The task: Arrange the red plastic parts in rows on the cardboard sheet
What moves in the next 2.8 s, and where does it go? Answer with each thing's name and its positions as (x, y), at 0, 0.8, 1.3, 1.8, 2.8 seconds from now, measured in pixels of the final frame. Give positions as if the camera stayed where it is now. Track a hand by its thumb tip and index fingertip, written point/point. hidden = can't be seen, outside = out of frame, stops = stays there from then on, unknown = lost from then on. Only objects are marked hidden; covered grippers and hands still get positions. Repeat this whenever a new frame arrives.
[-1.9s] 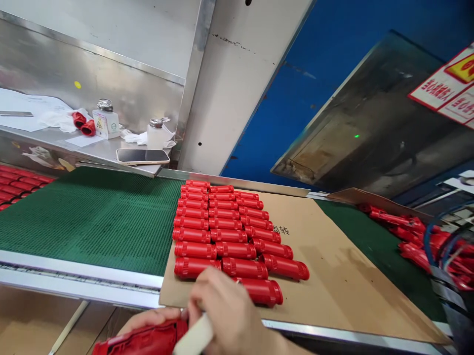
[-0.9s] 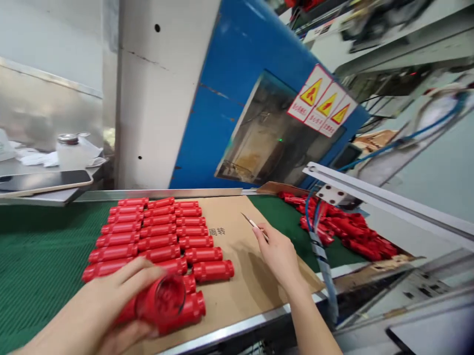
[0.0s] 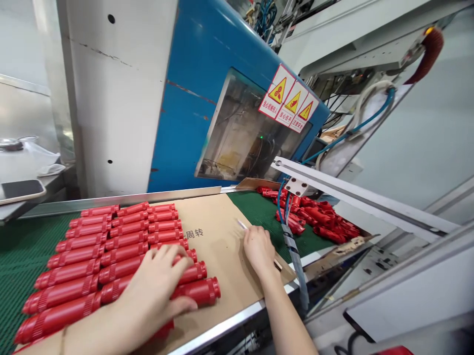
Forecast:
utility knife: (252, 236) (241, 224) hidden hidden (239, 223)
left hand: (191, 300)/(192, 268) (55, 235)/(62, 231) (98, 209)/(100, 203) (104, 208)/(107, 206) (144, 205)/(144, 201)
right hand: (246, 231)/(249, 232) (245, 222)/(244, 231) unknown

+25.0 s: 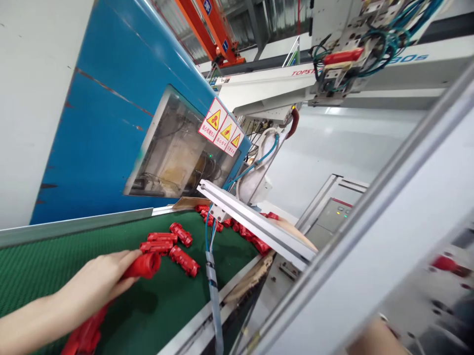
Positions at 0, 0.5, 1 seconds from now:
red plastic tube part: (137, 266) (69, 260) (82, 264)
left hand: (132, 271)/(142, 258) (69, 272)/(71, 260) (87, 267)/(88, 256)

